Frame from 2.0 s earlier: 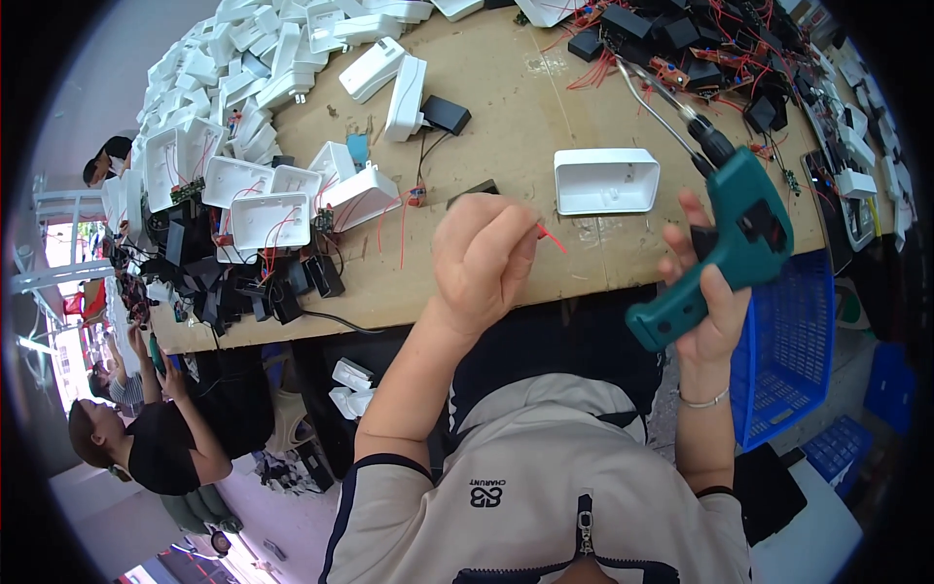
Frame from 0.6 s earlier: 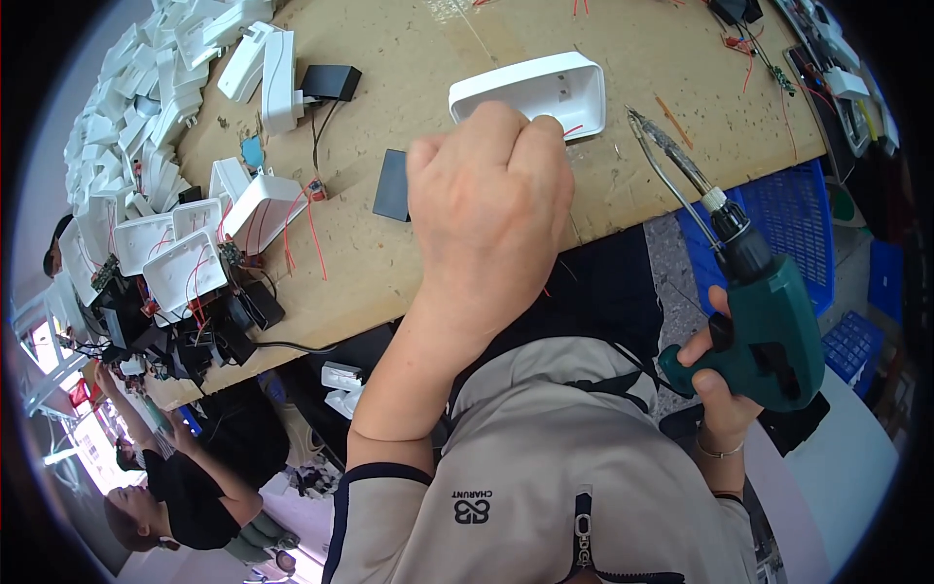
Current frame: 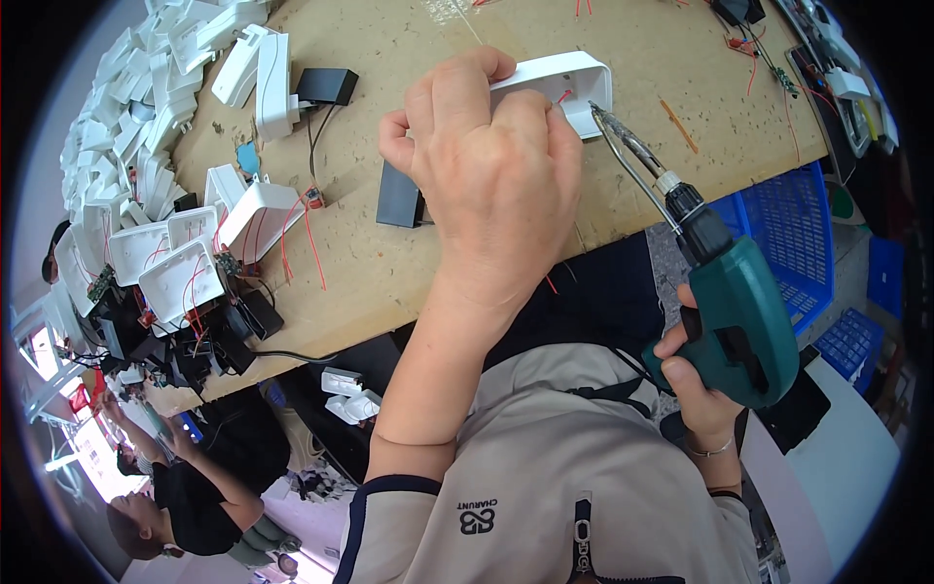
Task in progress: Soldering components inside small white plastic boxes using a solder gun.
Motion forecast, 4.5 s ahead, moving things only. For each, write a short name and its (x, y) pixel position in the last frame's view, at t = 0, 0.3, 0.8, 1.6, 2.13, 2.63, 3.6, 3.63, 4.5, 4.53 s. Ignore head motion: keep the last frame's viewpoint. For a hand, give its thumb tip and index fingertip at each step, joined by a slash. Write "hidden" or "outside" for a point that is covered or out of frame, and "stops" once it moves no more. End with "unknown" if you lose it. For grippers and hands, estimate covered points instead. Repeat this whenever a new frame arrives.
teal solder gun: (734, 304) (732, 296) (804, 204) (807, 168) (786, 327) (751, 291) (782, 292) (781, 288) (746, 231) (746, 231)
white plastic box: (543, 91) (541, 84) (527, 95) (527, 95) (539, 81) (539, 72) stops
left hand: (545, 116)/(538, 112) (540, 112)/(531, 108) (591, 214)/(582, 203) (567, 205)/(561, 196) (542, 108)/(535, 103) (540, 99)/(532, 95) (532, 88)/(529, 84) (531, 87)/(529, 83) (540, 96)/(530, 91) (540, 96)/(530, 91)
right hand: (659, 370)/(699, 290) (658, 364)/(696, 283) (659, 261)/(734, 162) (675, 231)/(752, 126) (701, 370)/(749, 298) (686, 351)/(716, 276) (709, 346)/(737, 271) (706, 344)/(734, 269) (688, 304)/(704, 224) (688, 302)/(704, 224)

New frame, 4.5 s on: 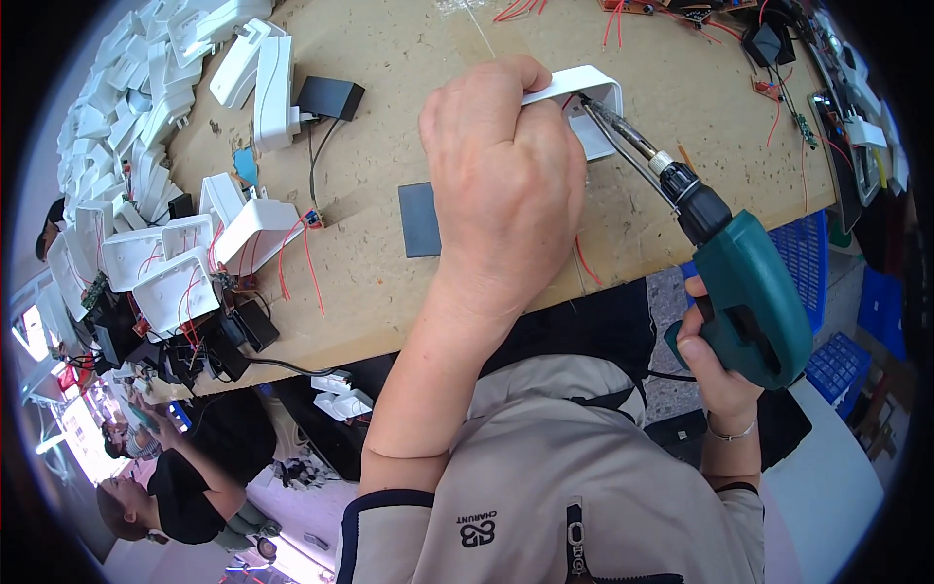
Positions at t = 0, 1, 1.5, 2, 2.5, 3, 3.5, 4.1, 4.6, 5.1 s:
teal solder gun: (744, 285) (746, 278) (747, 283) (751, 300) (785, 330) (787, 342) (802, 334) (783, 350) (737, 341) (748, 338)
white plastic box: (560, 102) (565, 103) (565, 102) (564, 102) (557, 114) (535, 119) (535, 119) (551, 113) (546, 102) (543, 97)
black battery wired to circuit board: (419, 219) (420, 220) (420, 219) (421, 219) (405, 228) (405, 228) (430, 222) (412, 232) (408, 223) (549, 196)
left hand: (556, 132)/(547, 127) (550, 122)/(552, 117) (559, 133)/(550, 128) (560, 133)/(551, 128) (562, 164)/(564, 143) (579, 270)/(582, 253) (589, 231)/(621, 223) (564, 166)/(564, 161) (551, 132)/(544, 127) (527, 118)/(524, 110)
right hand: (678, 347)/(704, 272) (678, 349)/(703, 283) (673, 355)/(706, 273) (674, 367)/(708, 285) (697, 385)/(735, 303) (706, 388)/(746, 311) (728, 376)/(774, 299) (703, 395)/(748, 319) (663, 392)/(693, 325) (670, 390)/(706, 318)

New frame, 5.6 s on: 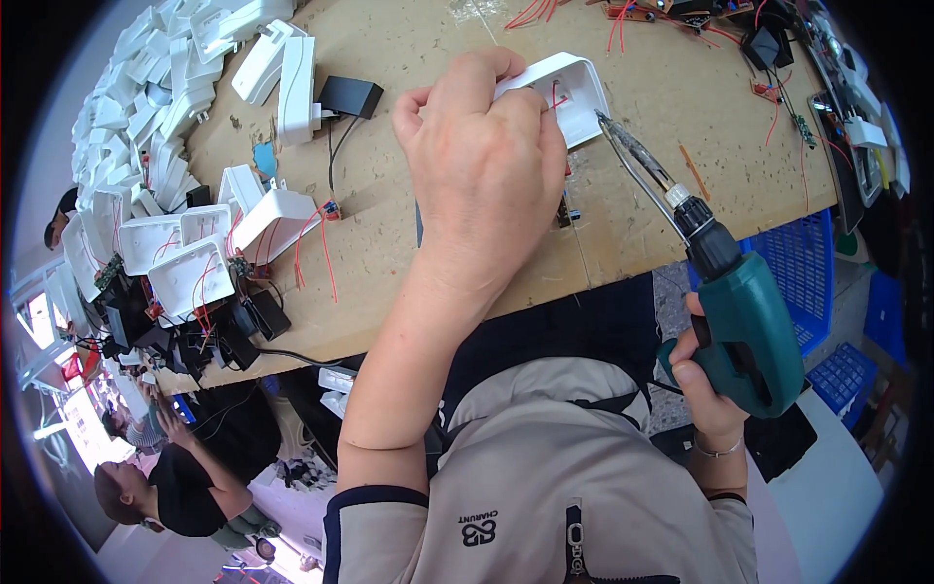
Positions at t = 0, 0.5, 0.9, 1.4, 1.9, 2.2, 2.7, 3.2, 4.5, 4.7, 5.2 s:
teal solder gun: (746, 318) (746, 318) (731, 301) (726, 282) (726, 273) (728, 274) (733, 280) (731, 277) (735, 276) (743, 288) (774, 317)
left hand: (539, 122)/(529, 119) (525, 133)/(519, 135) (530, 124)/(526, 130) (544, 124)/(537, 130) (547, 125)/(538, 128) (548, 127)/(540, 130) (552, 121)/(544, 114) stops
right hand: (670, 377)/(704, 303) (672, 370)/(703, 301) (669, 351)/(688, 306) (666, 336)/(675, 319) (665, 329)/(676, 308) (665, 332)/(681, 302) (666, 341)/(683, 299) (667, 342)/(688, 286) (673, 340)/(680, 309) (672, 362)/(707, 278) (689, 377)/(732, 296)

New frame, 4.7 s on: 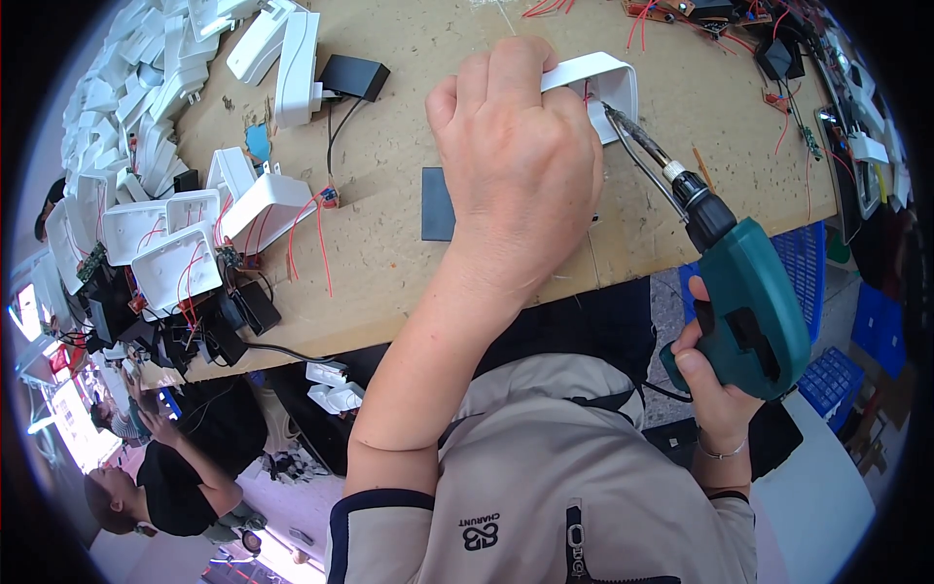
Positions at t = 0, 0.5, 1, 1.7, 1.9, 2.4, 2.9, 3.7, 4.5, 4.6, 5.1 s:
teal solder gun: (747, 292) (777, 322) (790, 324) (755, 381) (733, 356) (712, 340) (702, 322) (691, 322) (729, 347) (738, 349) (747, 346)
white plastic box: (578, 92) (574, 93) (566, 112) (510, 143) (510, 151) (514, 152) (520, 152) (521, 152) (516, 156) stops
black battery wired to circuit board: (436, 204) (434, 205) (410, 225) (546, 270) (547, 279) (545, 284) (549, 284) (548, 285) (545, 284) (544, 284) (541, 268)
left hand: (564, 116)/(559, 108) (562, 112)/(557, 103) (551, 126)/(543, 113) (496, 168)/(492, 160) (498, 179)/(490, 183) (499, 173)/(490, 169) (503, 180)/(493, 176) (503, 180)/(495, 180) (501, 185)/(493, 186) (500, 185)/(492, 188) (492, 179)/(486, 184)
right hand: (675, 363)/(711, 281) (693, 378)/(735, 299) (708, 383)/(752, 297) (671, 424)/(720, 344) (650, 412)/(692, 333) (639, 404)/(669, 330) (634, 398)/(655, 332) (635, 394)/(645, 359) (652, 420)/(683, 338) (657, 420)/(690, 338) (670, 414)/(695, 329)

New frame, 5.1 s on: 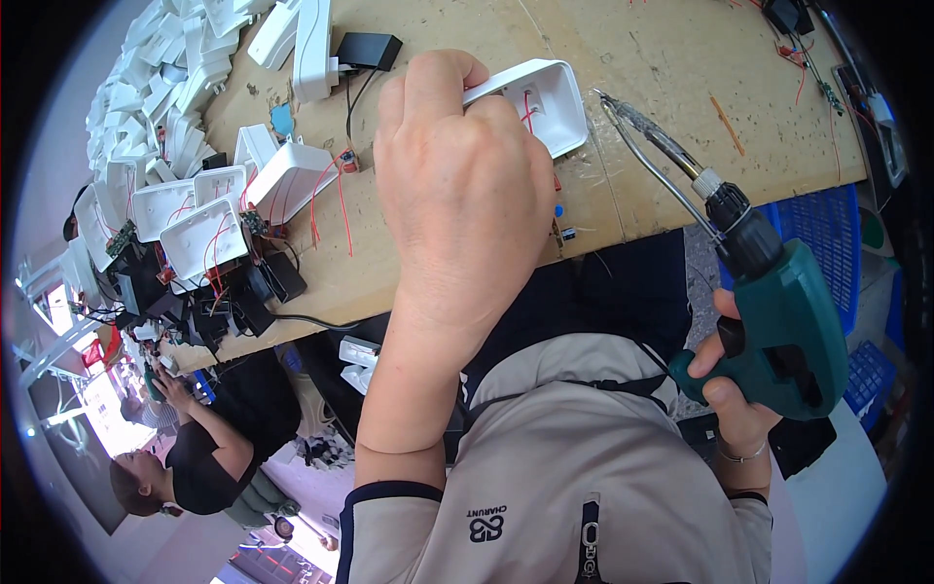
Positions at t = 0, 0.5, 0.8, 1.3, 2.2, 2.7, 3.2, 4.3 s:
teal solder gun: (785, 310) (793, 308) (791, 307) (795, 172) (780, 198) (814, 268) (825, 272) (845, 214)
white plastic box: (522, 107) (520, 105) (519, 108) (612, 117) (627, 118) (619, 108) (417, 26) (417, 32)
black battery wired to circuit board: (560, 219) (547, 201) (555, 218) (437, 195) (453, 178) (451, 176) (473, 79) (402, 165)
white plastic box: (314, 47) (314, 47) (314, 47) (314, 47) (314, 47) (314, 47) (314, 47) (612, 109)
left hand: (505, 131)/(499, 135) (496, 130)/(494, 133) (506, 131)/(496, 132) (590, 144)/(585, 142) (614, 129)/(612, 118) (604, 127)/(595, 123) (390, 62)/(377, 39) (696, 151)/(685, 95)
right hand: (704, 385)/(730, 293) (712, 383)/(738, 287) (710, 382)/(744, 282) (775, 257)/(735, 123) (743, 238)/(742, 145) (749, 314)/(783, 215) (768, 309)/(793, 222) (806, 260)/(807, 168)

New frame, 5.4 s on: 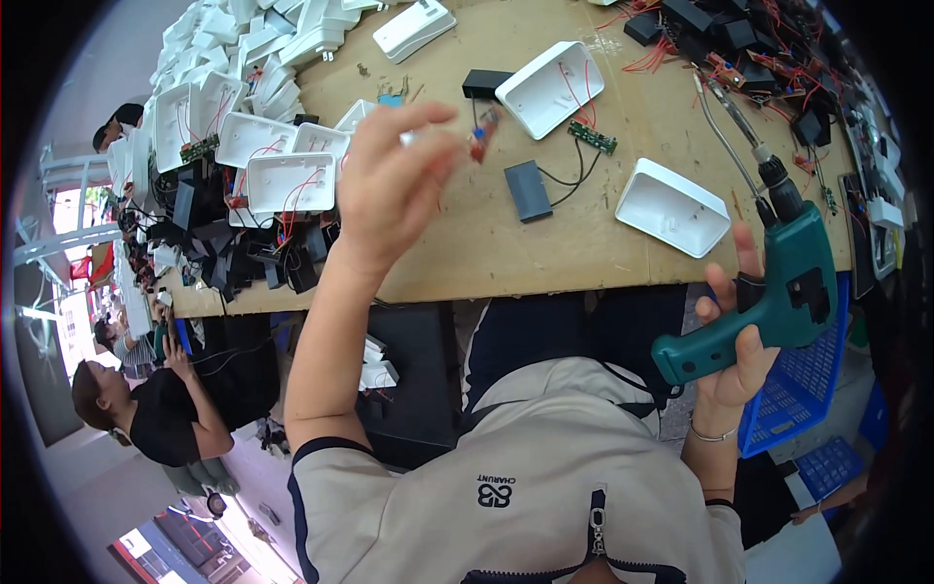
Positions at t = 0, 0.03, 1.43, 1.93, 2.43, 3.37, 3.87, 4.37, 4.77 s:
teal solder gun: (792, 277) (795, 278) (775, 260) (779, 260) (779, 318) (767, 409) (755, 391) (755, 379) (754, 376)
white plastic box: (673, 209) (673, 209) (683, 214) (684, 211) (686, 211) (690, 210) stops
black battery wired to circuit board: (486, 88) (484, 87) (459, 244) (492, 248) (509, 249) (514, 250) stops
left hand: (445, 162)/(458, 150) (438, 135)/(447, 123) (499, 132)/(503, 121) (645, 249)/(670, 233) (663, 260)/(682, 247) (677, 227)/(676, 228) (677, 225)/(671, 226) (679, 222)/(674, 220) (682, 218)/(676, 214)
right hand: (752, 326)/(773, 239) (753, 324)/(777, 239) (746, 282)/(759, 226) (752, 286)/(756, 225) unknown

